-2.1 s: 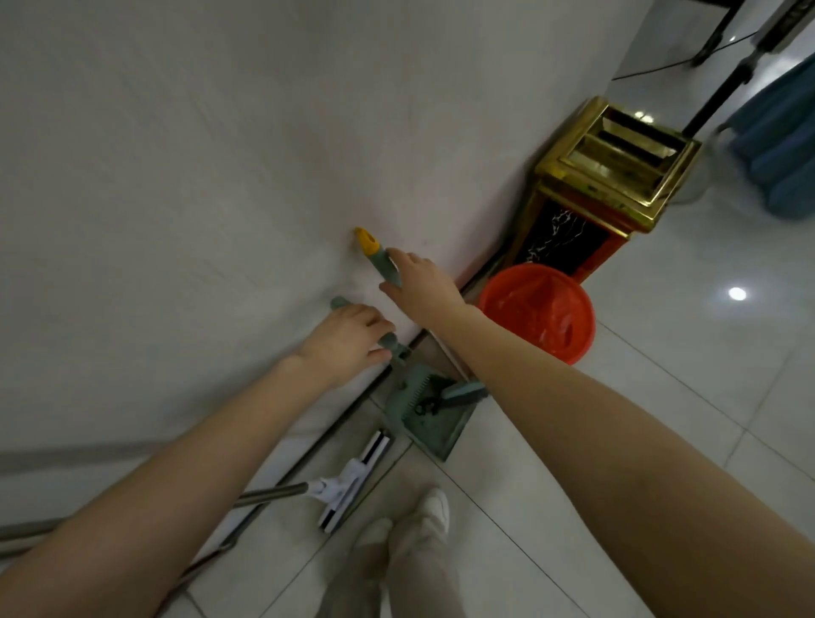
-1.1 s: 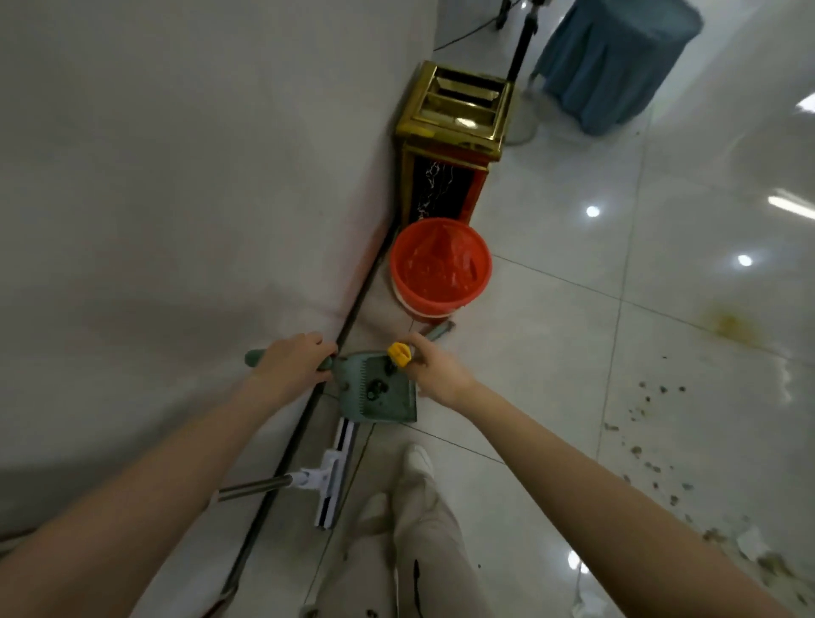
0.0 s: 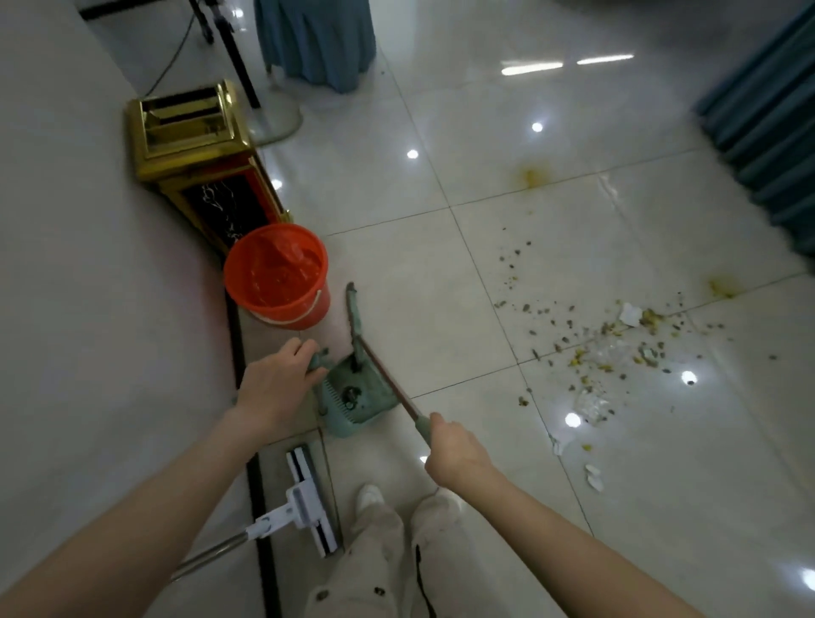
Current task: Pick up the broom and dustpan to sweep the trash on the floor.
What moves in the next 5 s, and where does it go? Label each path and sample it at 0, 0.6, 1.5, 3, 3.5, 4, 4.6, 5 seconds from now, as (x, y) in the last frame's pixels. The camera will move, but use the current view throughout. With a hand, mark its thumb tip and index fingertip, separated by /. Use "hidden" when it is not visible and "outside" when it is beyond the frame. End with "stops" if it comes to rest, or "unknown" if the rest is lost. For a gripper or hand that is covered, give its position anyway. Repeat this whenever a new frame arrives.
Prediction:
green broom with yellow-tipped handle: (386, 376) (541, 340) (605, 218) (596, 198) (598, 202) (573, 216) (570, 260) (573, 232)
green long-handled dustpan: (350, 395) (480, 349) (516, 195) (554, 137) (539, 146) (529, 155) (512, 160) (516, 162)
left hand: (321, 373)/(309, 360) (463, 312)/(453, 302) (510, 164)/(500, 158) (517, 108)/(512, 100) (499, 114)/(497, 104) (476, 120)/(473, 107) (488, 122)/(483, 113) (504, 120)/(498, 111)
right hand: (437, 454)/(433, 433) (598, 422)/(605, 428) (649, 248)/(641, 245) (625, 210)/(616, 217) (638, 217)/(632, 223) (624, 231)/(616, 235) (616, 290)/(611, 292) (587, 249)/(582, 254)

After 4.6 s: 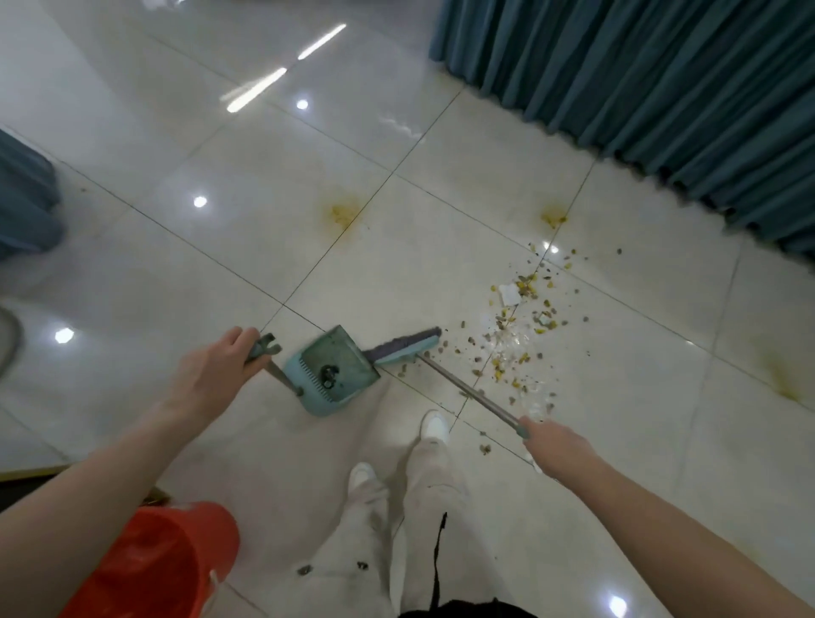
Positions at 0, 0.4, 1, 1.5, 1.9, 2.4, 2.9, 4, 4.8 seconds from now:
green broom with yellow-tipped handle: (456, 381) (439, 360) (463, 392) (526, 328) (598, 252) (602, 247) (622, 243) (593, 225) (654, 207)
green long-handled dustpan: (327, 372) (333, 373) (346, 337) (416, 283) (512, 228) (577, 193) (564, 179) (571, 120) (589, 135)
left hand: (261, 357)/(246, 352) (281, 346)/(264, 339) (278, 300)/(265, 289) (368, 241)/(355, 230) (479, 189)/(469, 181) (554, 159)/(544, 150) (551, 129)/(547, 115) (563, 77)/(558, 68) (577, 87)/(575, 77)
right hand: (534, 437)/(526, 429) (480, 417)/(475, 413) (507, 467)/(503, 466) (553, 389)/(546, 381) (611, 291)/(601, 294) (609, 285)/(601, 286) (631, 287)/(623, 287) (577, 258)/(576, 263) (644, 228)/(635, 236)

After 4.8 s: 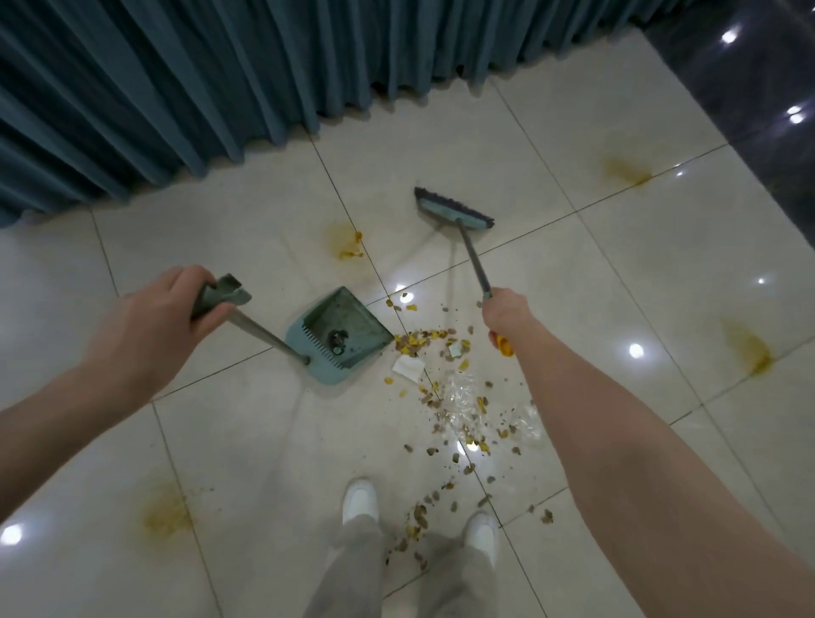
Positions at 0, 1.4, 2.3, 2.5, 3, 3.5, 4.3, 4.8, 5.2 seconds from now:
green broom with yellow-tipped handle: (474, 259) (467, 428) (620, 442) (607, 395) (566, 537) (636, 530) (679, 593) outside outside
green long-handled dustpan: (334, 338) (295, 447) (442, 428) (449, 408) (410, 436) (493, 455) (624, 467) (686, 528) (786, 567)
left hand: (229, 309)/(204, 297) (165, 413)/(130, 419) (282, 399)/(248, 393) (311, 362)/(285, 355) (314, 367)/(292, 360) (417, 362)/(388, 349) (582, 378)/(565, 365) (665, 432)/(648, 397) (767, 466)/(746, 430)
right hand: (495, 302)/(491, 308) (524, 529)/(511, 513) (694, 543)/(668, 519) (648, 468)/(626, 457) outside outside outside outside outside

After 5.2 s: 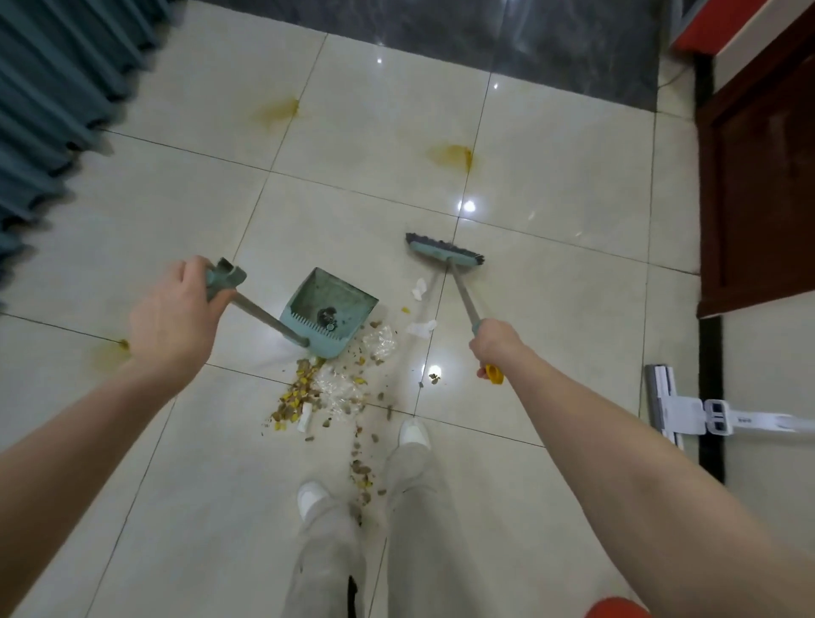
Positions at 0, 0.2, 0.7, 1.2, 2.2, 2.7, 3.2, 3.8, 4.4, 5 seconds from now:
green broom with yellow-tipped handle: (463, 296) (467, 305) (392, 428) (422, 479) (402, 594) (383, 508) (276, 497) (400, 470) (579, 408) (414, 516)
green long-handled dustpan: (325, 315) (347, 300) (286, 365) (228, 448) outside (144, 586) (61, 539) (159, 431) (390, 352) (253, 457)
left hand: (227, 285)/(203, 277) (254, 277)/(232, 270) (202, 336)/(181, 324) (112, 432)/(88, 419) outside outside outside (5, 446)/outside (273, 341)/(253, 327) (121, 465)/(101, 451)
right hand: (483, 350)/(477, 345) (486, 364)/(476, 362) (407, 504)/(403, 494) (447, 567)/(439, 540) outside (392, 558)/(396, 549) (314, 580)/(316, 552) (446, 550)/(435, 529) (591, 469)/(586, 461) (423, 591)/(419, 584)

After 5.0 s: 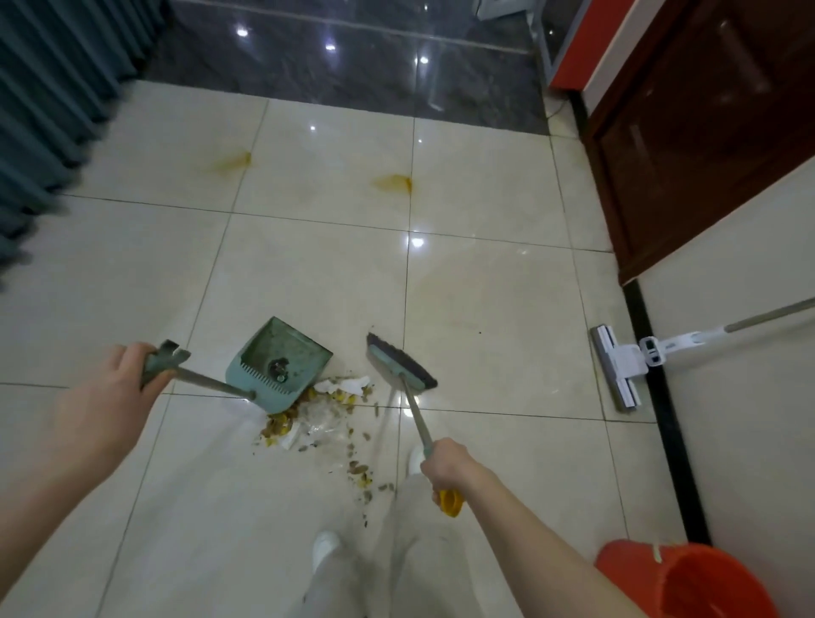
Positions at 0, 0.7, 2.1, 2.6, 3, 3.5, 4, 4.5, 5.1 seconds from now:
green broom with yellow-tipped handle: (415, 410) (317, 428) (296, 471) (400, 537) (339, 611) (272, 617) (304, 542) (405, 485) (426, 524)
green long-handled dustpan: (275, 367) (136, 492) outside outside outside outside outside outside outside
pile of food scraps and paper trash: (321, 414) (321, 414) (321, 414) (341, 461) stops
left hand: (167, 373)/(150, 361) outside outside outside outside outside outside outside outside
right hand: (434, 463)/(429, 465) (355, 471)/(357, 472) (359, 467)/(356, 466) (481, 502)/(462, 501) (411, 574)/(391, 558) (336, 547)/(342, 536) (371, 464)/(346, 478) (466, 413)/(445, 424) (454, 418)/(435, 446)

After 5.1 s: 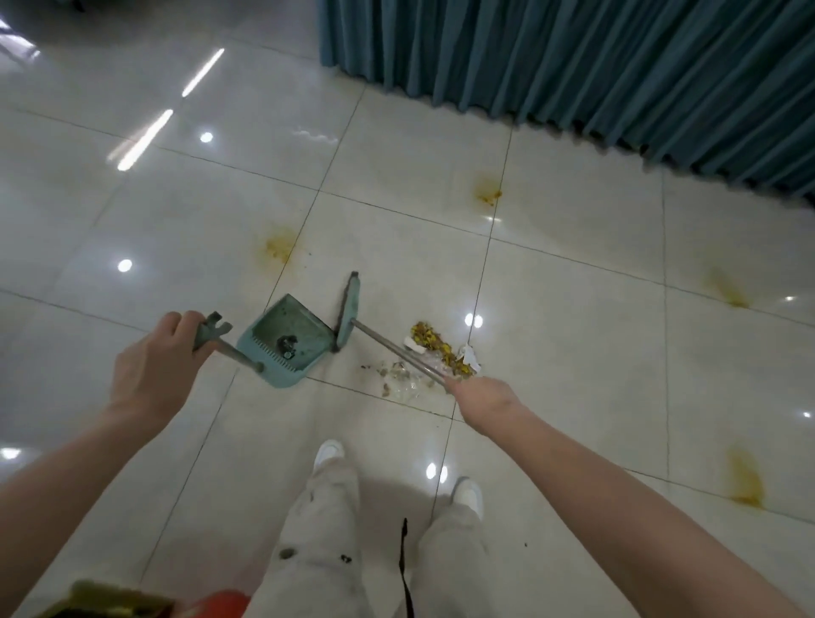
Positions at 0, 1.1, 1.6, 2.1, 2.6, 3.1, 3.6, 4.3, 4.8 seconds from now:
green broom with yellow-tipped handle: (393, 348) (554, 390) (538, 419) (601, 397) (645, 406) (556, 415) (500, 380) (532, 349) (506, 355)
green long-handled dustpan: (283, 343) (416, 425) (400, 438) (431, 429) (426, 386) (413, 352) (408, 344) (415, 341) (428, 336)
pile of food scraps and paper trash: (423, 361) (489, 366) (521, 383) (505, 360) (466, 353) (466, 353) (449, 334) (458, 327) (470, 324)
left hand: (210, 343)/(193, 333) (330, 439)/(307, 431) (331, 447)/(312, 436) (356, 430)/(343, 416) (367, 362)/(359, 348) (370, 330)/(365, 316) (368, 322)/(361, 310) (378, 316)/(370, 303) (385, 324)/(383, 307)
right hand: (476, 392)/(450, 374) (655, 398)/(620, 389) (643, 403)/(595, 403) (736, 399)/(682, 389) (763, 472)/(770, 465) (581, 472)/(584, 470) (512, 420)/(514, 427) (548, 393)/(549, 388) (514, 394)/(512, 398)

